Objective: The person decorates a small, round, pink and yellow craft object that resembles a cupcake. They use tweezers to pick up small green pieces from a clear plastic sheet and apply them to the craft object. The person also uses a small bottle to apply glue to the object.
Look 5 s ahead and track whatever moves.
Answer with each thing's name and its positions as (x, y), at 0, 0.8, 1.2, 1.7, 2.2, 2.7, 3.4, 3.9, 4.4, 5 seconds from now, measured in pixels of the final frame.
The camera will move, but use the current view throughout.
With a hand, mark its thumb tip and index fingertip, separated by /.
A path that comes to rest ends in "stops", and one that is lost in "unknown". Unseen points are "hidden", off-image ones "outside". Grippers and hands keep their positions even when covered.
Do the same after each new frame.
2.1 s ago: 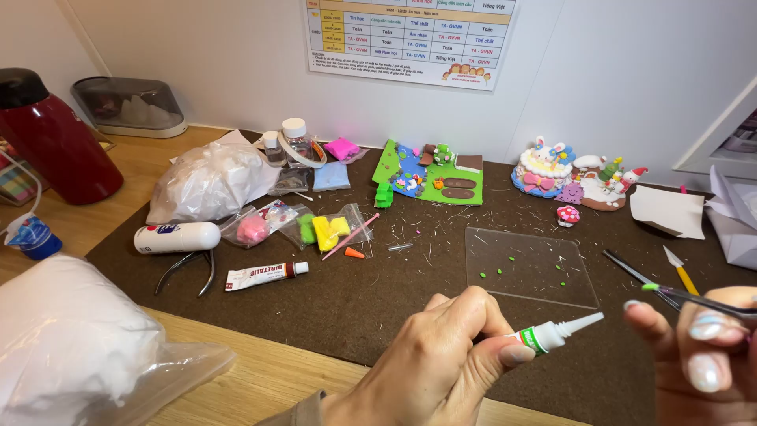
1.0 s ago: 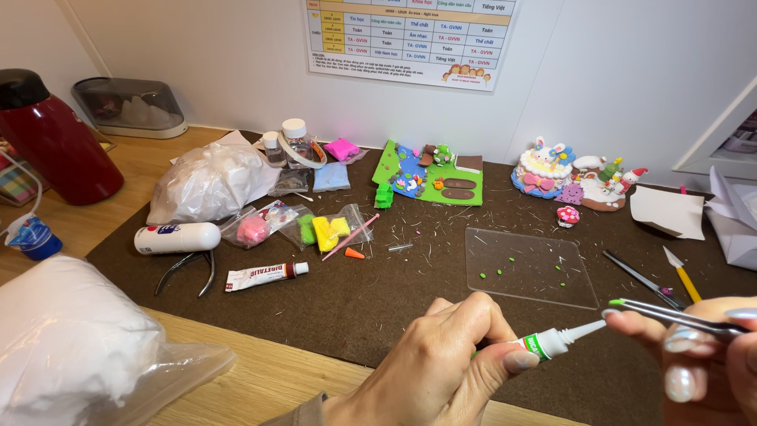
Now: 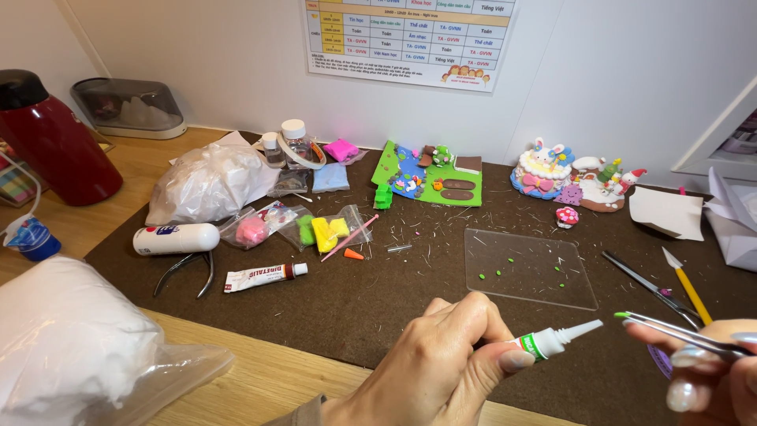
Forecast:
small glue bottle with white nozzle: (537, 346) (536, 347) (537, 347) (536, 347) (535, 349) (527, 333) (539, 338) (541, 337) (542, 337) (531, 324)
metal tweezers: (698, 338) (693, 345) (695, 358) (695, 359) (696, 362) (715, 358) (722, 336) (712, 331) (703, 328) (721, 323)
small green clay leaf: (621, 315) (618, 318) (616, 320) (614, 321) (616, 323) (640, 319) (652, 299) (637, 295) (624, 292) (660, 293)
left hand: (514, 350)/(501, 354) (517, 353)/(499, 355) (516, 353)/(500, 354) (518, 352)/(498, 355) (517, 357)/(495, 359) (515, 342)/(499, 346) (523, 359)/(521, 354) (529, 362)/(515, 364) (530, 362)/(516, 364) (523, 363)/(530, 343)
right hand: (739, 357)/(643, 328) (738, 364)/(683, 370) (731, 387)/(692, 382) (728, 391)/(689, 385) (722, 394)/(686, 385) (753, 396)/(704, 378) (739, 368)/(709, 364) outside/(703, 351) (746, 357)/(706, 361) (721, 353)/(695, 295)

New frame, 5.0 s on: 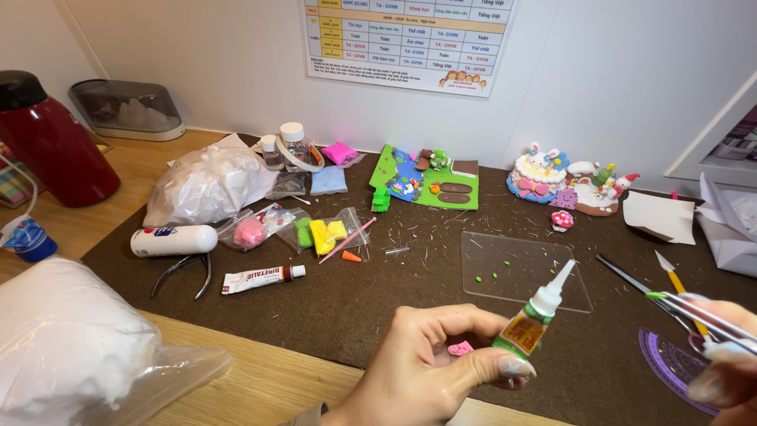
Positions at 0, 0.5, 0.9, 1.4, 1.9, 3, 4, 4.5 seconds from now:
small glue bottle with white nozzle: (530, 324) (540, 341) (540, 339) (537, 337) (517, 309) (464, 250) (461, 253) (469, 248)
metal tweezers: (714, 324) (723, 312) (709, 318) (707, 315) (699, 286) (581, 264) stops
small green clay leaf: (654, 295) (661, 286) (638, 288) (638, 287) (633, 268) (507, 270) (504, 277) (504, 277)
left hand: (521, 363)/(528, 343) (529, 373)/(524, 371) (527, 367)/(524, 372) (526, 363)/(520, 370) (505, 333)/(524, 330) (468, 250)/(464, 255) (467, 252)/(460, 260) (474, 247)/(468, 253)
right hand: (714, 354)/(689, 297) (703, 367)/(705, 343) (701, 350)/(683, 299) (684, 365)/(689, 340) (679, 326)/(669, 292) (545, 261)/(546, 264) (549, 254)/(553, 263) (550, 255)/(555, 263)

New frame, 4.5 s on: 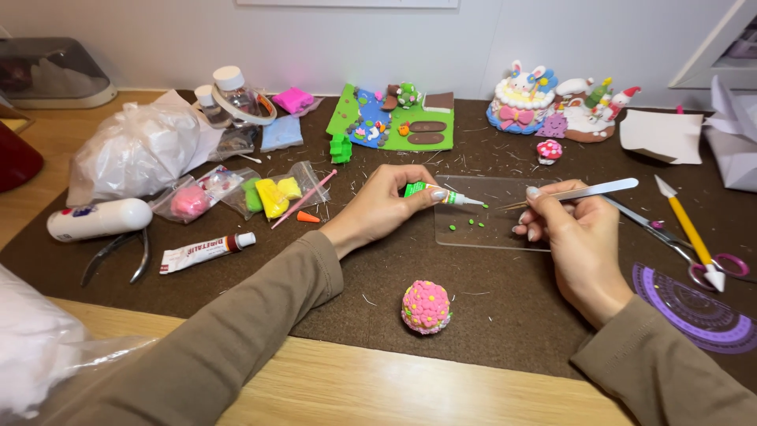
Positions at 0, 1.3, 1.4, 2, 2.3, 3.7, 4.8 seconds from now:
metal tweezers: (570, 194) (566, 193) (566, 193) (557, 198) (549, 205) (563, 213) (554, 216)
small green clay leaf: (480, 224) (480, 224) (480, 224) (480, 224) (480, 224) (490, 211) (485, 213)
right hand: (534, 193)/(540, 201) (524, 195)/(525, 197) (524, 196)/(526, 197) (514, 202)/(519, 210) (509, 209)/(512, 217) (518, 207)/(521, 211) (512, 210)/(514, 214)

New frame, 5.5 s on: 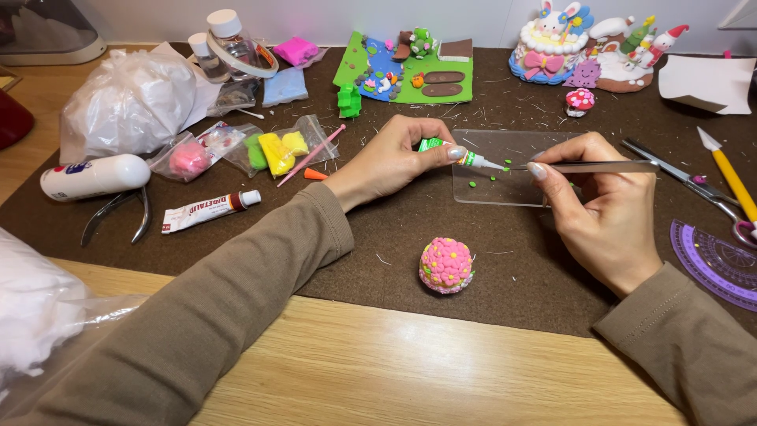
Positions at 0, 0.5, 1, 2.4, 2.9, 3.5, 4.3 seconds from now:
small glue bottle with white nozzle: (458, 155) (458, 155) (457, 154) (458, 155) (458, 151) (437, 114) (411, 125)
left hand: (463, 152)/(456, 162) (462, 152)/(455, 161) (462, 151)/(456, 161) (462, 151)/(455, 162) (462, 147)/(457, 157) (440, 121)/(430, 121) (426, 134)/(397, 129)

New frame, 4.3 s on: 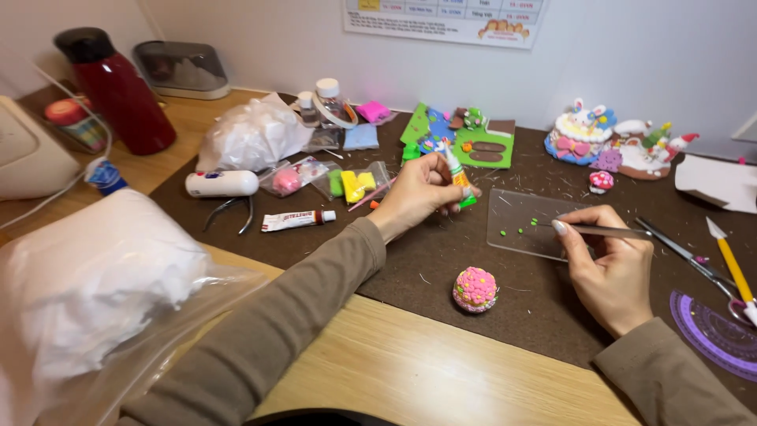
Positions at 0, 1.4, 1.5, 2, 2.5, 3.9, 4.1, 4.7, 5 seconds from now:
small glue bottle with white nozzle: (459, 180) (423, 228) (424, 227) (423, 227) (430, 233) (419, 263) (422, 266) (416, 288) (419, 304)
metal tweezers: (595, 230) (565, 280) (565, 281) (562, 284) (567, 287) (567, 381) (572, 382) (562, 367) (560, 370)
pink and yellow clay cupcake: (474, 290) (474, 290) (474, 290) (474, 290) (474, 290) (474, 294) (474, 294) (496, 278) (505, 289)
small green clay leaf: (535, 224) (499, 288) (499, 290) (504, 296) (510, 300) (513, 320) (520, 323) (531, 307) (522, 314)
left hand: (470, 188)/(448, 181) (419, 251)/(432, 229) (417, 253)/(436, 235) (424, 263)/(416, 249) (456, 266)/(451, 252) (460, 303)/(408, 276) (460, 306)/(410, 273) (481, 296)/(425, 292) (488, 307)/(427, 304)
right hand: (564, 223)/(563, 226) (548, 274)/(539, 284) (547, 274)/(538, 285) (553, 270)/(548, 290) (555, 275)/(554, 294) (547, 374)/(560, 368) (554, 372)/(568, 376) (552, 368)/(549, 360) (547, 370)/(554, 358)

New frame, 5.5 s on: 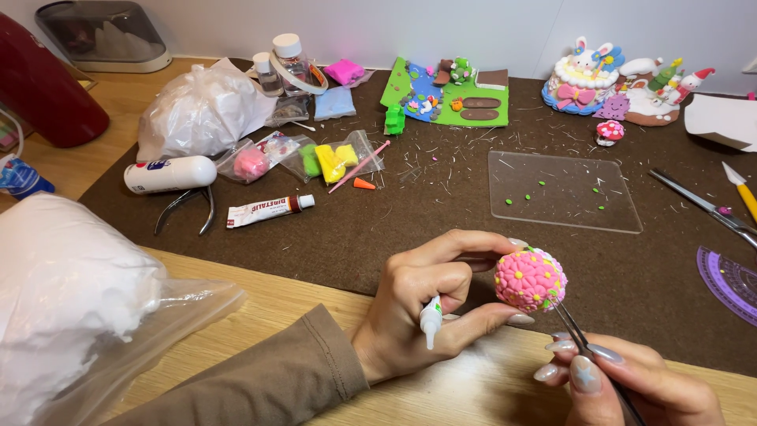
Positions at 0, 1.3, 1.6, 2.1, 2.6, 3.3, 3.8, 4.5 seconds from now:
small glue bottle with white nozzle: (432, 317) (449, 339) (450, 339) stops
metal tweezers: (595, 363) (660, 353) (658, 350) (659, 349) (662, 350) (661, 350) (674, 340) (665, 343)
pink and yellow clay cupcake: (530, 280) (542, 317) stops
small green clay leaf: (546, 303) (576, 328) (573, 330) (572, 329) (571, 329) (568, 329) (564, 327) (566, 323)
left hand: (518, 316)/(442, 313) (514, 337)/(450, 333) stops
right hand: (581, 368)/(585, 349) (670, 369)/(648, 356) (667, 369)/(643, 356) (666, 368)/(643, 355) (665, 369)/(639, 355) (660, 365)/(630, 352) (675, 353)/(653, 330) (649, 350)/(634, 336)

